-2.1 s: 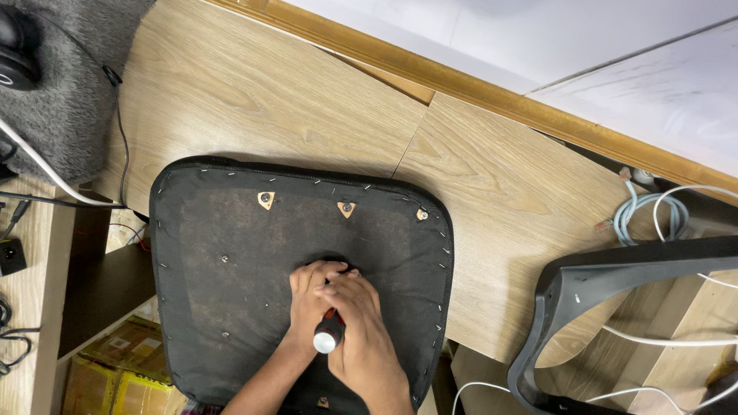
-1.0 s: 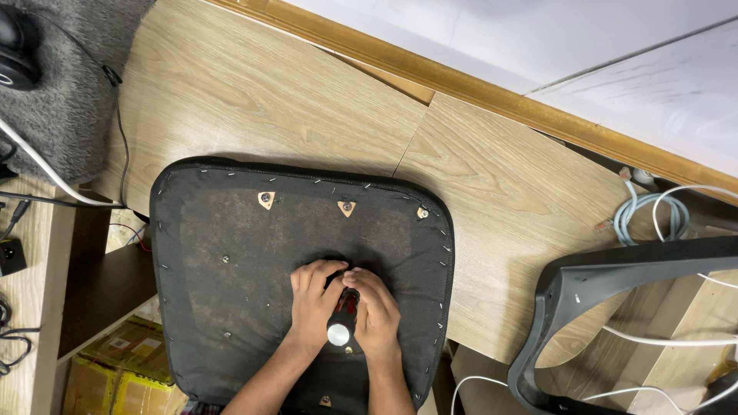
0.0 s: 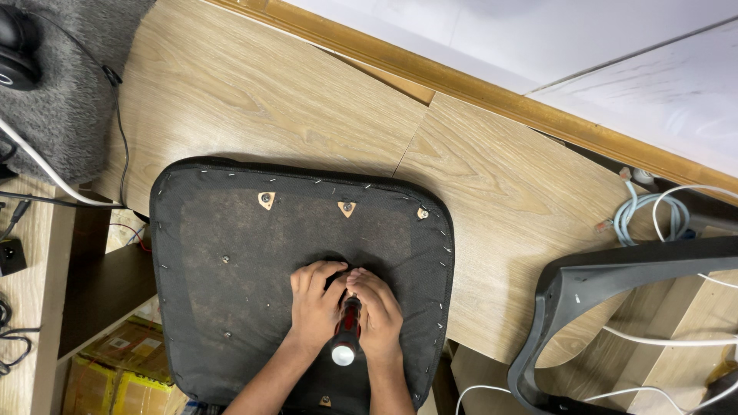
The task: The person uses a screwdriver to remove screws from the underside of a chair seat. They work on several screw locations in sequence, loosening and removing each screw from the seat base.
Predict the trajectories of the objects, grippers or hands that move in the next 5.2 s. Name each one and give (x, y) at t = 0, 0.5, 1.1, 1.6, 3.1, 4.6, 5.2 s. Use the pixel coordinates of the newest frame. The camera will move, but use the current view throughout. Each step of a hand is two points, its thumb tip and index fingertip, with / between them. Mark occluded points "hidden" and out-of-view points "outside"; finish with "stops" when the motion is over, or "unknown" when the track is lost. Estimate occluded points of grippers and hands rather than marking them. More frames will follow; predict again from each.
red and black screwdriver: (348, 323) (364, 322) (350, 323) (366, 317) (354, 320) (416, 330) (419, 333)
right hand: (358, 287)/(351, 282) (348, 290)/(354, 285) (352, 285)/(354, 282) (349, 285)/(356, 282) (353, 281)/(360, 283) (374, 298)/(374, 286) (374, 301)/(372, 292)

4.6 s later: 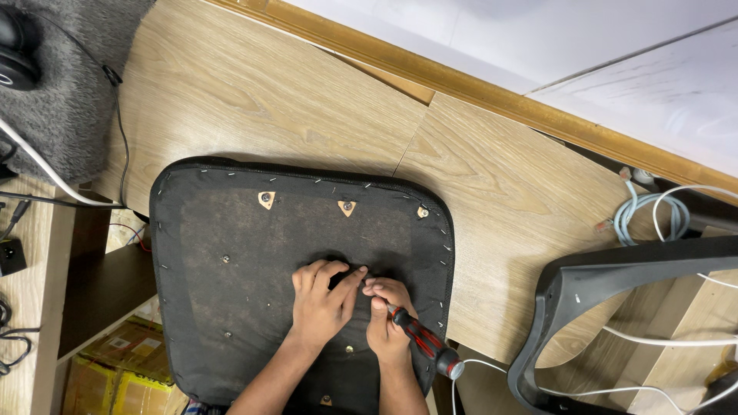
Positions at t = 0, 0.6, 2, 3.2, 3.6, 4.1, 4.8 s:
red and black screwdriver: (415, 330) (419, 332) (389, 324) (404, 301) (363, 262) (332, 235) (325, 235)
black chair seat: (303, 294) (303, 294) (312, 296) (357, 308) stops
left hand: (357, 282)/(363, 270) (355, 282)/(362, 269) (221, 255)/(179, 233) (343, 253)/(327, 212) stops
right hand: (374, 297)/(373, 285) (374, 301)/(371, 291) (355, 288)/(354, 283) (363, 269)/(362, 260) (334, 228)/(334, 220) (331, 221)/(337, 213) (341, 216)/(330, 202)

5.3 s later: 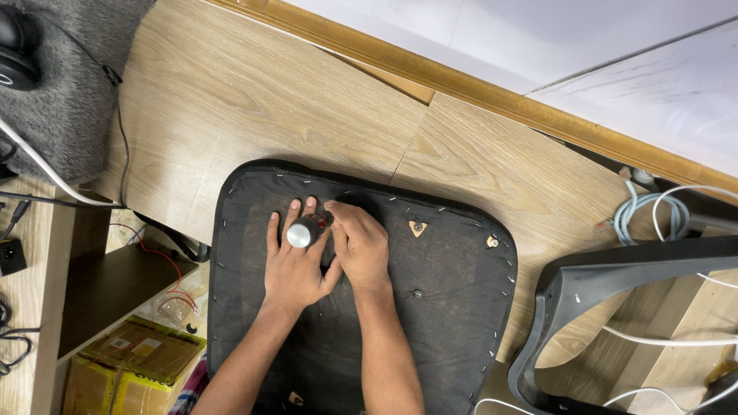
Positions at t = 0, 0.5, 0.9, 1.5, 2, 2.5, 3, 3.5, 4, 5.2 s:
red and black screwdriver: (310, 227) (338, 221) (314, 211) (334, 199) (317, 212) (329, 218) (319, 216) (319, 217) (370, 224) (440, 284)
black chair seat: (357, 308) (357, 308) (357, 308) (357, 308) (357, 308) (357, 308) (357, 308) (357, 308) (357, 308) (341, 317)
left hand: (344, 255)/(327, 219) (342, 253)/(328, 215) (343, 253)/(329, 218) (342, 253)/(328, 216) (343, 253)/(330, 217) (343, 253)/(329, 216) (341, 253)/(330, 217) (343, 251)/(330, 217) (343, 252)/(331, 215) (318, 287)/(306, 249)
right hand: (333, 213)/(330, 205) (342, 213)/(336, 206) (335, 213)/(331, 203) (334, 207)/(339, 205) (336, 208)/(336, 202) (338, 209)/(335, 204) (338, 210)/(337, 203) (335, 210)/(333, 203) (338, 214)/(336, 211) (410, 319)/(403, 306)

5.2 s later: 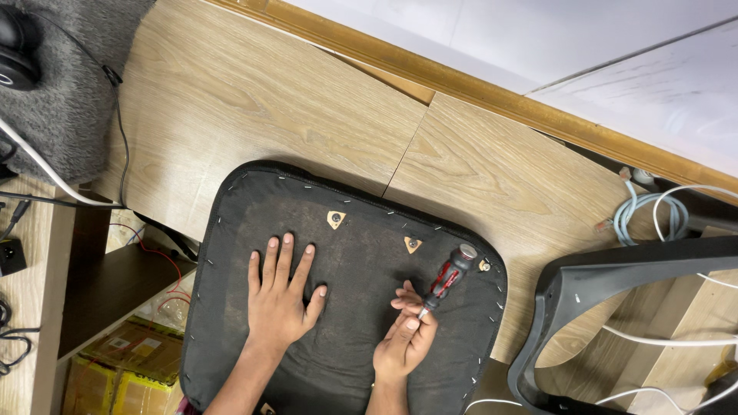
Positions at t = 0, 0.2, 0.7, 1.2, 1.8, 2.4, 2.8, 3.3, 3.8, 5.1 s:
red and black screwdriver: (444, 282) (454, 300) (412, 303) (416, 298) (462, 323) (428, 303) (416, 298) (409, 299) (409, 301) (388, 319)
black chair seat: (344, 316) (335, 325) (324, 342) (324, 342) (331, 329) stops
left hand: (322, 285)/(309, 247) (312, 298)/(299, 262) (287, 327)/(270, 296) (370, 332)/(362, 292) (385, 299)/(381, 259) (385, 290)/(376, 251) stops
right hand: (414, 318)/(406, 305) (422, 333)/(415, 322) (399, 345)/(384, 341) (408, 342)/(394, 342) (408, 304)/(412, 295) (396, 268)/(395, 260) (392, 269)/(389, 261) (390, 268)/(386, 258) (389, 266)/(387, 258) (360, 315)/(375, 316)

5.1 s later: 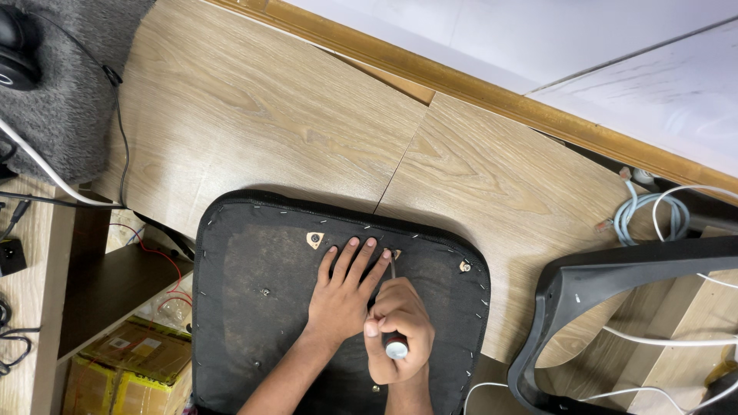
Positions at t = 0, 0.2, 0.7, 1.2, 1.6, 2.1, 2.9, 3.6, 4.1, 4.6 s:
red and black screwdriver: (395, 323) (406, 309) (392, 313) (388, 299) (402, 282) (387, 281) (399, 293) (390, 290) (408, 284) (413, 284)
right hand: (367, 319)/(382, 320) (380, 297)/(399, 292) (373, 300)/(394, 281) (369, 298)/(398, 273) (386, 264)/(394, 254) (384, 267)/(385, 253) (388, 264)/(390, 255) (383, 268)/(388, 257) (392, 260)/(390, 253) (392, 260)/(389, 254)

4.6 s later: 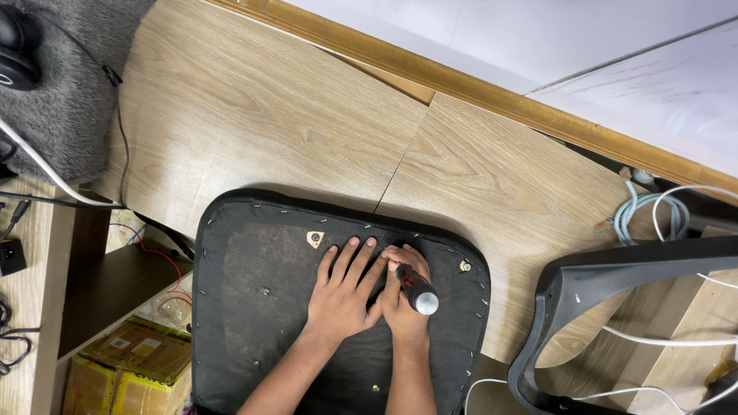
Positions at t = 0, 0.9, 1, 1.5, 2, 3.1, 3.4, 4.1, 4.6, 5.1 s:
red and black screwdriver: (413, 284) (403, 292) (414, 283) (430, 298) (418, 328) (402, 261) (403, 262) (395, 264) stops
left hand: (386, 292)/(381, 255) (386, 289)/(382, 254) (386, 289)/(382, 254) (386, 289)/(382, 252) (385, 288)/(383, 252) (394, 252)/(388, 241) (398, 250)/(394, 246) (391, 253)/(386, 247) (415, 249)/(392, 239) (409, 250)/(399, 221)
right hand: (391, 259)/(389, 253) (389, 266)/(389, 258) (392, 257)/(389, 250) (392, 261)/(395, 251) (397, 273)/(394, 258) (404, 294)/(404, 288) (405, 294)/(405, 289) (399, 296)/(398, 290) (399, 297)/(400, 291) (399, 300)/(397, 296)

